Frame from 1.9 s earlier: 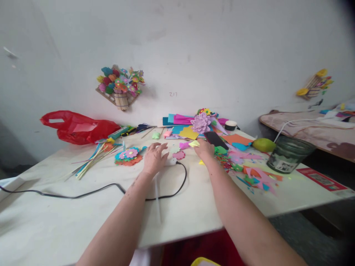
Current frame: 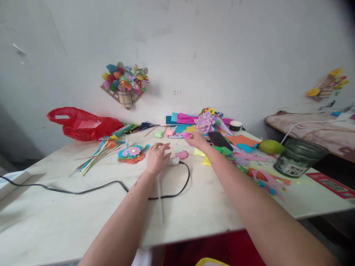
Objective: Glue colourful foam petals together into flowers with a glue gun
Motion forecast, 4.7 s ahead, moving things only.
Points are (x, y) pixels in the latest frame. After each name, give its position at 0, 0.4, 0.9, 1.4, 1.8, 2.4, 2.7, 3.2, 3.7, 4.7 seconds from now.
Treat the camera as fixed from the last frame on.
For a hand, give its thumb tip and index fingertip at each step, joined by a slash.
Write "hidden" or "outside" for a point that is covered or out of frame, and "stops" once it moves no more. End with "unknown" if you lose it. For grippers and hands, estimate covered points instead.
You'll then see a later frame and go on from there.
magenta foam piece: (187, 136) (188, 145) (188, 151) (181, 150) (180, 149) (179, 149) (180, 149) (179, 150) stops
left hand: (169, 153)/(171, 143) (173, 154)/(173, 145) (192, 160)/(193, 142) (184, 152)/(178, 147) (182, 152)/(178, 148) (183, 153)/(177, 150) (183, 153)/(177, 150) (183, 154)/(177, 149) (182, 154)/(177, 146) (181, 156)/(179, 148)
right hand: (186, 139)/(186, 135) (185, 141)/(185, 143) (186, 145)/(184, 145) (186, 142)/(184, 144) (189, 145)/(185, 145) (186, 147)/(183, 144) (186, 147)/(183, 145) (185, 147)/(184, 144) (187, 149)/(181, 148) (186, 153)/(185, 153)

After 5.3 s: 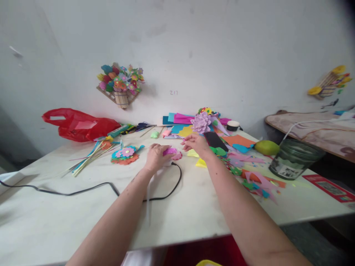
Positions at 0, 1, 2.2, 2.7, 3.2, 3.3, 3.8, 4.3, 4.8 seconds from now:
right hand: (184, 142)/(186, 140) (185, 137)/(185, 142) (177, 145)/(179, 147) (178, 150)/(176, 149) (179, 149)/(174, 150) (179, 150)/(175, 151) (179, 150)/(176, 152) (181, 146)/(177, 145) (182, 144)/(181, 145)

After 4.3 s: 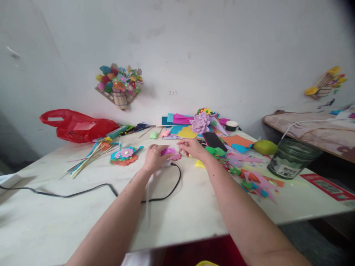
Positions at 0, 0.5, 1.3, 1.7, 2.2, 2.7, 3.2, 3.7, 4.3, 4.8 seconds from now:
magenta foam piece: (169, 151) (168, 150) (168, 150) (168, 150) (168, 149) (170, 151) (187, 145) stops
left hand: (173, 155)/(169, 147) (172, 154)/(168, 147) (173, 153)/(168, 146) (173, 153)/(169, 146) (173, 153)/(168, 145) (174, 154)/(171, 145) (168, 145)/(163, 137) (160, 142)/(159, 140) stops
right hand: (180, 146)/(177, 145) (181, 144)/(180, 145) (183, 146)/(180, 143) (182, 142)/(181, 143) (182, 143)/(181, 143) (178, 149)/(178, 151) (194, 143)/(192, 146) (190, 138)/(193, 144) (184, 140)/(188, 146) (183, 140)/(186, 148)

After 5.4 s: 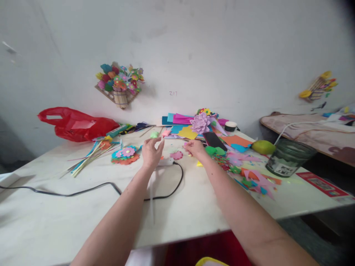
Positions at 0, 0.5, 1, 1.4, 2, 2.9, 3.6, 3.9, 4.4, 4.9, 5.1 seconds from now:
pale green foam flower: (174, 146) (174, 146) (174, 146) (174, 146) (174, 146) (174, 146) (174, 146) (169, 147) (167, 144) (165, 148) (164, 145)

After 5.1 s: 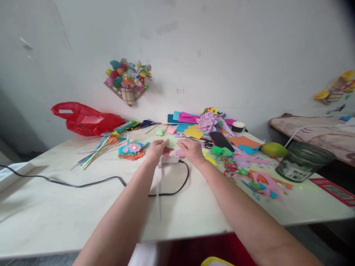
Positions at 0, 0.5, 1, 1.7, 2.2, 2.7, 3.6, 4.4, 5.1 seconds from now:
white hot glue gun: (168, 160) (168, 160) (168, 160) (168, 160) (168, 160) (168, 160) (177, 147) (186, 139) (184, 140)
pale green foam flower: (171, 143) (171, 140) (169, 139) (167, 137) (165, 138) (163, 136) (158, 134) (166, 145) (167, 145)
left hand: (171, 140)/(168, 146) (171, 141)/(167, 145) (170, 140)/(165, 144) (167, 138)/(164, 143) (168, 138)/(163, 143) (166, 138)/(163, 141) (159, 137)/(156, 139) (166, 147)/(162, 149) (167, 148)/(163, 149)
right hand: (179, 143)/(177, 144) (188, 147)/(187, 147) (187, 142)/(190, 149) (183, 148)/(183, 150) (182, 150)/(182, 152) (177, 150)/(176, 148) (181, 151)/(182, 147) (180, 147)/(185, 150) (179, 149)/(181, 148)

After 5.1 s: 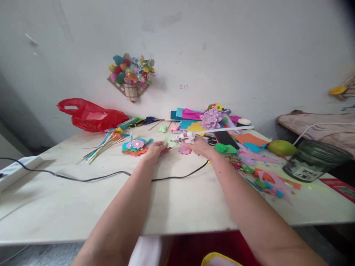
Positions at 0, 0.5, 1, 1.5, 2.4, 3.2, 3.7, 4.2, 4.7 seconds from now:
white hot glue gun: (187, 137) (187, 137) (187, 137) (187, 137) (187, 137) (188, 135) (172, 152) (172, 157) (172, 157)
pale green foam flower: (170, 141) (170, 142) (170, 142) (170, 142) (170, 142) (166, 137) (159, 128) (164, 130) (168, 132)
left hand: (170, 144)/(166, 146) (171, 145)/(165, 145) (171, 145)/(166, 145) (171, 144)/(165, 146) (171, 145)/(166, 146) (165, 140)/(162, 142) (158, 133)/(155, 135) (163, 134)/(160, 136) (168, 137)/(165, 139)
right hand: (182, 145)/(184, 145) (182, 145)/(184, 144) (182, 146)/(184, 144) (181, 145)/(185, 144) (181, 146)/(184, 144) (182, 142)/(184, 142) (175, 158)/(173, 152) (186, 143)/(185, 144) (186, 148)/(185, 147)

